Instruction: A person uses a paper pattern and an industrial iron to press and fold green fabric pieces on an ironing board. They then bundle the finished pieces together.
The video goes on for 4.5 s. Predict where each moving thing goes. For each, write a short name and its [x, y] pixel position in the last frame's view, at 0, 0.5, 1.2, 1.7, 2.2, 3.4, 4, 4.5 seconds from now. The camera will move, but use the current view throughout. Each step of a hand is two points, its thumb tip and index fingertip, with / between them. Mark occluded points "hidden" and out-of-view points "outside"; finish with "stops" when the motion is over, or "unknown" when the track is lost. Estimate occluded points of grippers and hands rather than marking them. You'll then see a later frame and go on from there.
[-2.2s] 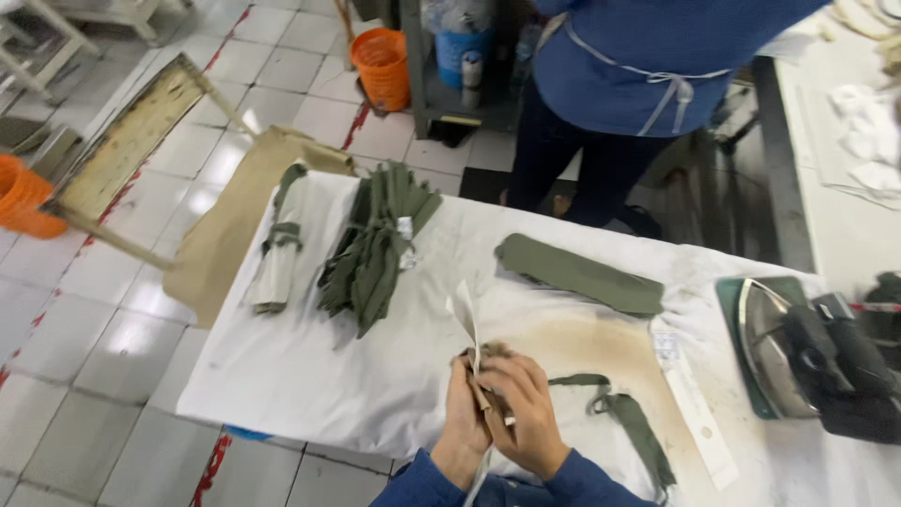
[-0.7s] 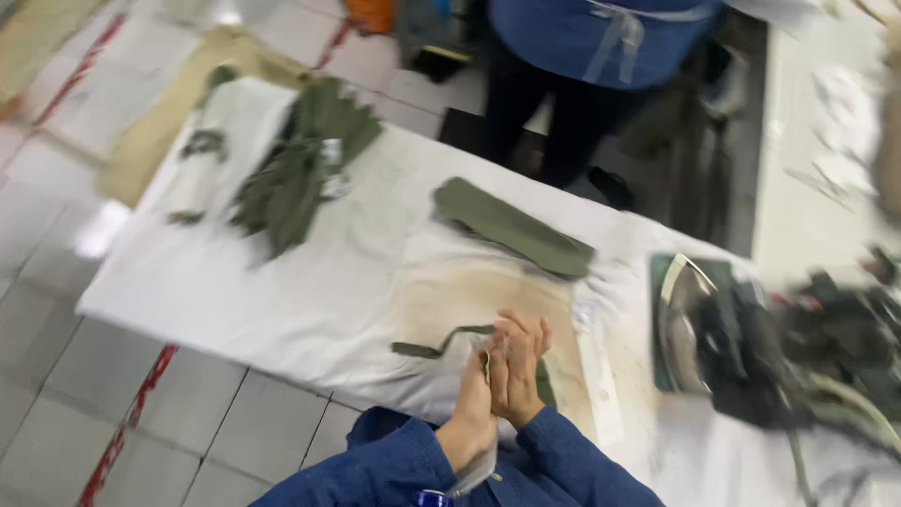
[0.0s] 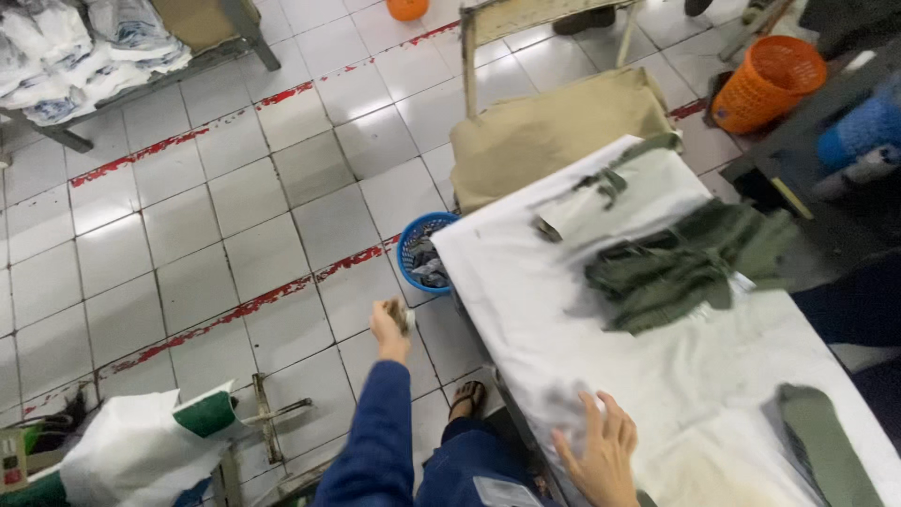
left hand: [394, 309]/[398, 312] [405, 243]/[404, 230] outside outside outside/[717, 502] outside outside outside
right hand: [557, 438]/[583, 399] [568, 456]/[597, 423] outside outside outside outside outside outside

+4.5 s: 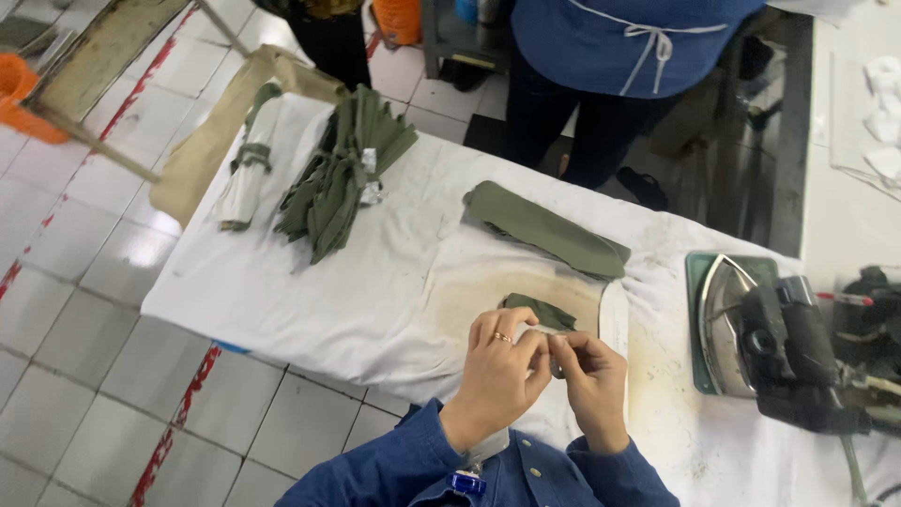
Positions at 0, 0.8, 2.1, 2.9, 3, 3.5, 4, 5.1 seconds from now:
narrow green fabric tie strip: [527, 307] [437, 323] [274, 261] stops
stack of green fabric pieces: [546, 231] [546, 231] [546, 231] [546, 231] [550, 231] [577, 229] stops
single green fabric piece: hidden hidden hidden hidden hidden hidden [588, 225] [519, 340]
left hand: [543, 350]/[534, 351] [241, 313]/[257, 312] [245, 344]/[247, 334] [439, 245]/[433, 217] [487, 223]/[471, 194] [528, 205]/[505, 210] [572, 231]/[584, 210] [468, 308]/[462, 314]
right hand: [553, 341]/[551, 347] [380, 337]/[381, 350] [260, 225]/[264, 211] [605, 276]/[638, 250] [606, 268]/[637, 246] [640, 247]/[655, 236] [619, 256]/[623, 253] [588, 373]/[584, 368]

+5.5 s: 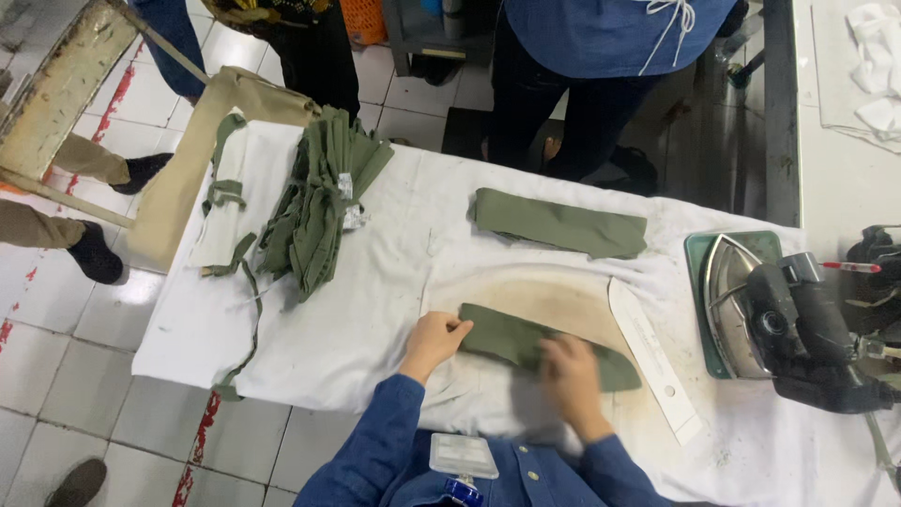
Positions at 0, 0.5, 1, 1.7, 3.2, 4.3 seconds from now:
white paper pattern: [653, 361] [653, 361] [653, 361] [636, 330] [542, 347] [540, 347]
single green fabric piece: [542, 346] [551, 350] [551, 348] [546, 348] [544, 367] [539, 367]
left hand: [470, 322]/[461, 337] [465, 328]/[463, 327] [474, 324]/[464, 331] [473, 328]/[462, 328] [499, 386]/[500, 344] [496, 386]/[502, 342]
right hand: [555, 360]/[549, 345] [524, 355]/[523, 323] [526, 361]/[515, 328] [637, 369]/[648, 354] [618, 365]/[626, 351] [616, 374]/[622, 371]

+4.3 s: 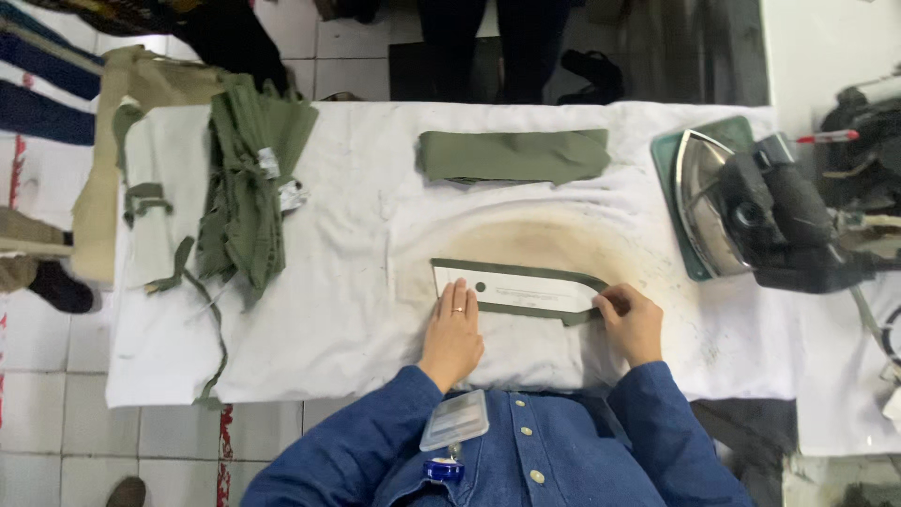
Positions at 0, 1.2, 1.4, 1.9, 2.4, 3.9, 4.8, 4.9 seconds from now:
white paper pattern: [515, 290] [488, 282] [492, 281] [507, 292] [510, 293] [523, 291] [510, 291] [510, 291]
single green fabric piece: [518, 310] [501, 268] [504, 269] [517, 275] [526, 281] [522, 280] [513, 310] [513, 310]
industrial steam iron: [753, 211] [753, 211] [753, 211] [753, 211] [746, 208] [619, 295] stops
left hand: [477, 338]/[475, 293] [582, 294]/[584, 289] [585, 297]/[585, 295] [591, 309]/[595, 296] [586, 310]/[591, 301] [520, 296]/[529, 289] [416, 307]/[423, 292] [419, 306]/[425, 292]
right hand: [596, 299]/[602, 296] [589, 309]/[585, 294] [589, 310]/[585, 301] [585, 324]/[583, 309] [764, 174]/[819, 172] [599, 299]/[639, 286] [627, 299]/[634, 284] [627, 300]/[635, 284]

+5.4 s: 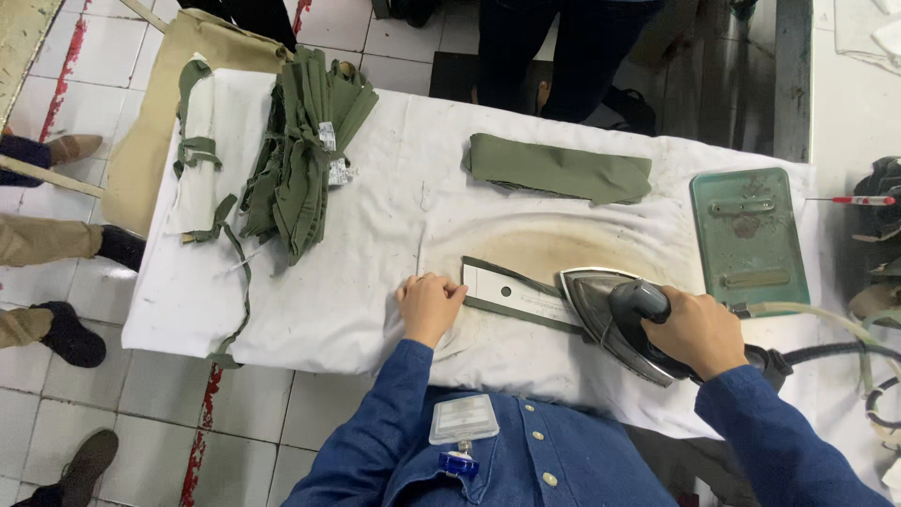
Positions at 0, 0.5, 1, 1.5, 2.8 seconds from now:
single green fabric piece: [532, 317] [532, 317] [541, 291] [523, 315] [472, 303]
industrial steam iron: [636, 320] [644, 322] [643, 324] [586, 296] [529, 280]
left hand: [464, 289]/[458, 300] [464, 288]/[454, 290] [518, 285]/[526, 271] [507, 295]/[511, 297] [371, 318]/[375, 306]
right hand: [652, 321]/[657, 308] [655, 325]/[660, 312] [644, 329]/[667, 306] [592, 296]/[601, 272] [525, 283]/[529, 257]

